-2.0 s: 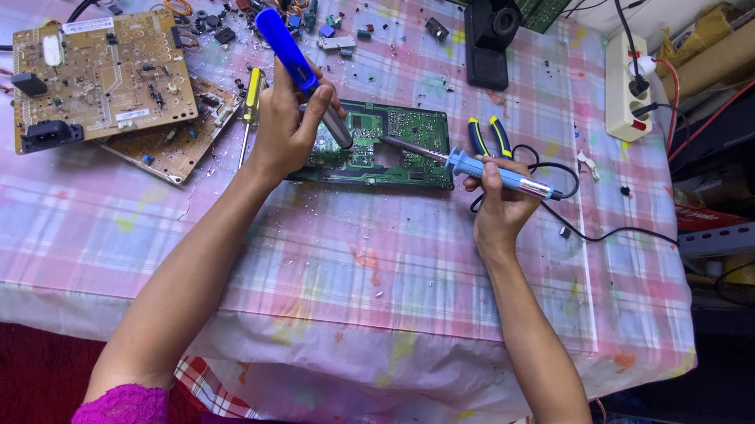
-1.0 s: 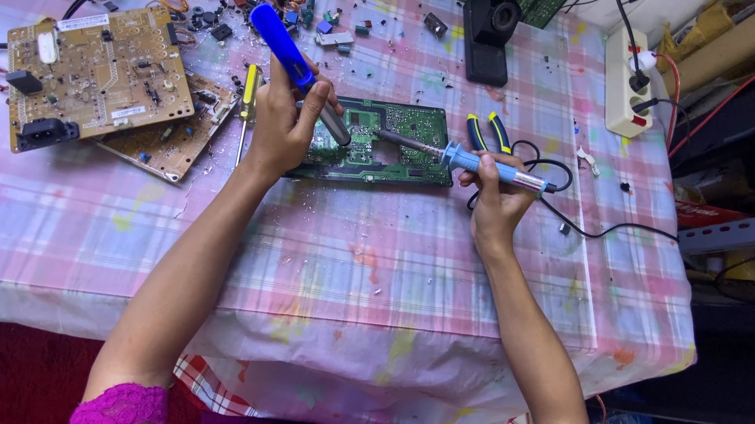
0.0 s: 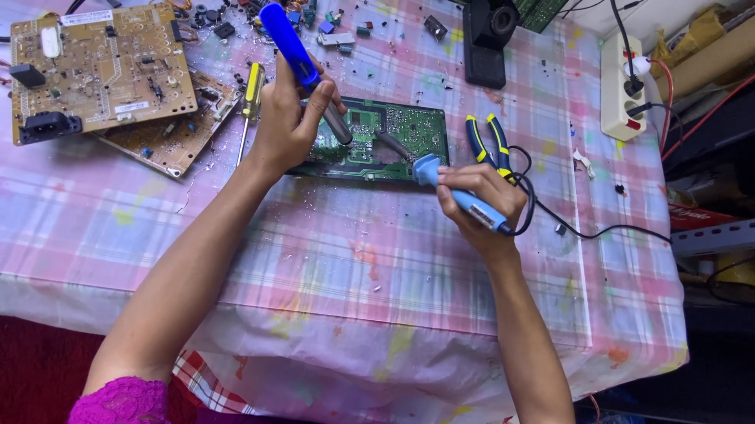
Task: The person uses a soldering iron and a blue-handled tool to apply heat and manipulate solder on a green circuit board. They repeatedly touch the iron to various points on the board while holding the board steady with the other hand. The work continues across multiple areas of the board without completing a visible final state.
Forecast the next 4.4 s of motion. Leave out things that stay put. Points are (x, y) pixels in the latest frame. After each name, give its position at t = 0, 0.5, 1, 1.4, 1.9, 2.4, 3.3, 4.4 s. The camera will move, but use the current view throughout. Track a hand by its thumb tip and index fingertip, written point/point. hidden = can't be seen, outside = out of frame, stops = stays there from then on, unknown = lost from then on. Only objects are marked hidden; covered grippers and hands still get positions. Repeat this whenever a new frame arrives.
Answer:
light blue soldering iron: (439, 177) (460, 162) (462, 162) (467, 160) (472, 159) (465, 160) (469, 161) (497, 161)
blue desoldering pump: (308, 77) (310, 77) (308, 76) (312, 78) (312, 76) (312, 77) (307, 92) (292, 82)
left hand: (331, 81)/(323, 71) (331, 81)/(325, 71) (332, 79)/(324, 70) (332, 81)/(326, 73) (334, 81)/(326, 71) (335, 81)/(327, 72) (321, 98)/(313, 92) (307, 73)/(296, 77)
right hand: (440, 182)/(442, 183) (475, 165)/(475, 163) (482, 158)/(480, 160) (487, 154)/(486, 162) (494, 157)/(494, 164) (485, 155)/(482, 164) (487, 156)/(483, 157) (523, 157)/(517, 162)

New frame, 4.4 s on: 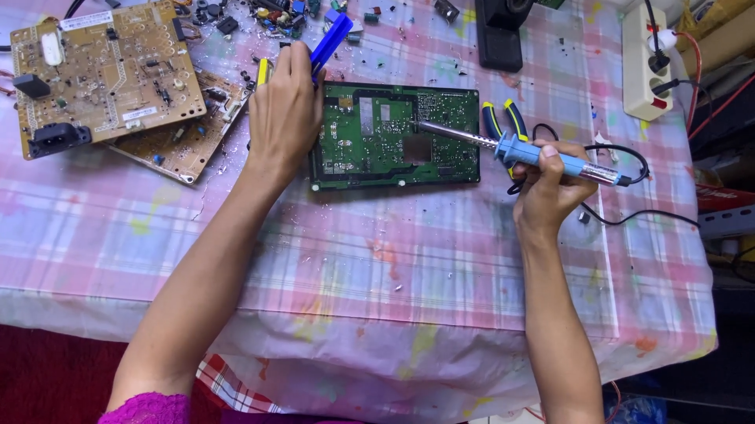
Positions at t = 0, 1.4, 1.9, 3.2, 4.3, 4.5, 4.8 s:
light blue soldering iron: (520, 152) (514, 156) (514, 158) (471, 75) (472, 81) (463, 74) (464, 72)
blue desoldering pump: (302, 78) (309, 93) (313, 101) (304, 103) (308, 99) stops
green circuit board: (395, 137) (405, 148) stops
left hand: (316, 68)/(305, 72) (325, 89)/(322, 83) (322, 99)/(326, 89) (319, 92)/(318, 80) (327, 85)/(320, 83) stops
right hand: (548, 147)/(542, 152) (538, 147)/(538, 157) (535, 145)/(534, 153) (471, 64)/(472, 79) (470, 85)/(466, 76) (454, 70)/(461, 66) (460, 58)/(476, 68)

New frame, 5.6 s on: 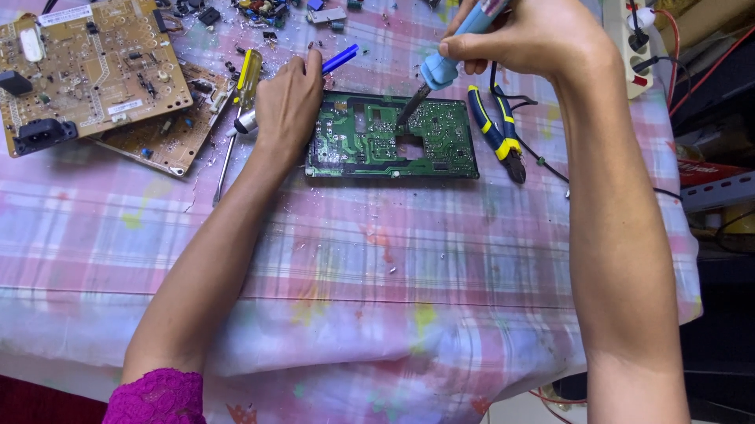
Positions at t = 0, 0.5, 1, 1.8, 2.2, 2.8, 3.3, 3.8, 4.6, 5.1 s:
light blue soldering iron: (451, 55) (474, 62) (522, 80) (527, 91) (552, 86) (555, 84) (541, 87) (529, 94) (532, 98) (518, 97)
blue desoldering pump: (295, 87) (295, 88) (289, 63) (318, 107) (321, 109) (310, 94) (308, 110) (317, 117) (330, 129) (331, 146)
green circuit board: (390, 137) (390, 137) (386, 134) (391, 132) (397, 107) (403, 94) (387, 104) (386, 107) (386, 106) (378, 116)
left hand: (314, 72)/(306, 67) (315, 73)/(307, 73) (294, 50)/(294, 52) (338, 172)/(331, 118) (339, 119)/(330, 109) (327, 85)/(320, 89) (316, 106)/(325, 102) (347, 130)/(339, 111) (350, 133)/(362, 118) (346, 156)/(355, 141)
right hand: (444, 52)/(453, 49) (475, 39)/(477, 51) (549, 73)/(542, 83) (554, 83)/(544, 90) (584, 84)/(568, 88) (588, 83)/(571, 87) (569, 81)/(557, 86) (557, 84)/(544, 93) (552, 81)/(541, 91) (536, 84)/(526, 89)

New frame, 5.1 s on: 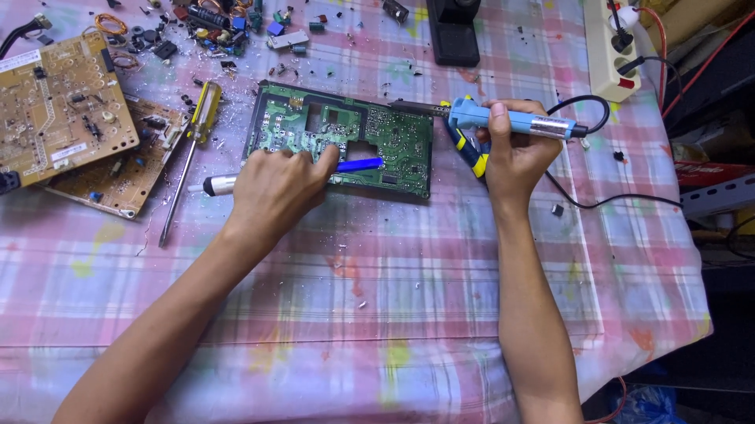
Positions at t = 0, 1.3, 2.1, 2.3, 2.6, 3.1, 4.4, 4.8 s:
light blue soldering iron: (481, 115) (463, 115) (471, 115) (469, 118) (466, 119) (466, 119) (455, 143) (456, 143)
blue desoldering pump: (293, 175) (287, 100) (286, 62) (277, 62) (301, 81) (299, 77) (306, 84) (308, 84)
left hand: (310, 184)/(317, 168) (311, 101)/(293, 88) (305, 65)/(294, 40) (295, 62)/(283, 41) (318, 84)/(309, 65) (318, 79)/(306, 61) (326, 84)/(302, 64) (330, 86)/(307, 63)
right hand: (497, 101)/(490, 106) (487, 103)/(480, 111) (501, 101)/(492, 113) (498, 103)/(489, 115) (495, 104)/(483, 113) (490, 108)/(486, 116) (468, 143)/(465, 142) (466, 145)/(468, 142)

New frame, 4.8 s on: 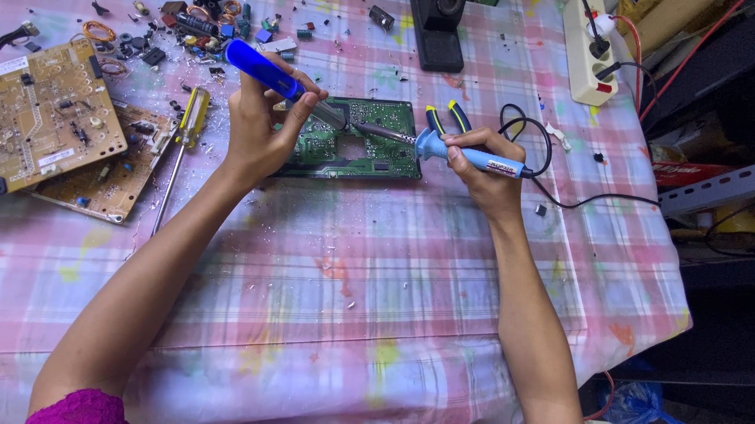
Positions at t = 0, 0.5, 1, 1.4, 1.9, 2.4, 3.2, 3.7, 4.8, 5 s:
light blue soldering iron: (439, 146) (438, 148) (437, 146) (432, 147) (420, 155) (428, 144) (452, 139) (495, 29) (462, 38) (462, 38)
left hand: (315, 92)/(292, 70) (322, 99)/(303, 77) (318, 99)/(299, 72) (318, 98)/(299, 72) (319, 98)/(300, 71) (326, 104)/(306, 76) (326, 102)/(308, 74) (323, 106)/(304, 84) (325, 103)/(308, 83) (323, 101)/(305, 78)
right hand: (448, 147)/(450, 145) (451, 143)/(450, 146) (453, 144)/(453, 145) (449, 145)/(448, 146) (434, 154)/(433, 155) (450, 135)/(448, 146) (473, 129)/(470, 136) (506, 24)/(509, 22) (547, 213)/(499, 247) (607, 308)/(531, 366)

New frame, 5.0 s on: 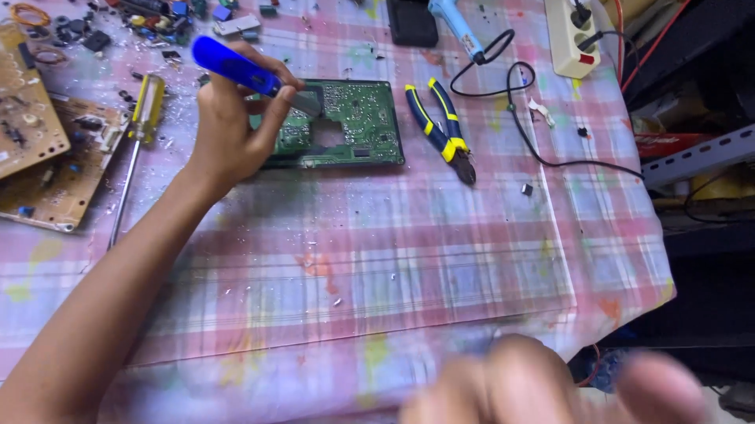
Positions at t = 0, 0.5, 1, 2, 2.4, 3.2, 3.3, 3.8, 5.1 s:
light blue soldering iron: (447, 9) (447, 9) (447, 9) (456, 3) (463, 64) (432, 98) stops
left hand: (292, 86)/(269, 60) (289, 85)/(266, 58) (289, 87)/(266, 64) (287, 90)/(265, 60) (279, 81)/(250, 59) (285, 93)/(258, 65) (285, 93)/(260, 66) (283, 84)/(256, 61) (278, 79)/(252, 60)

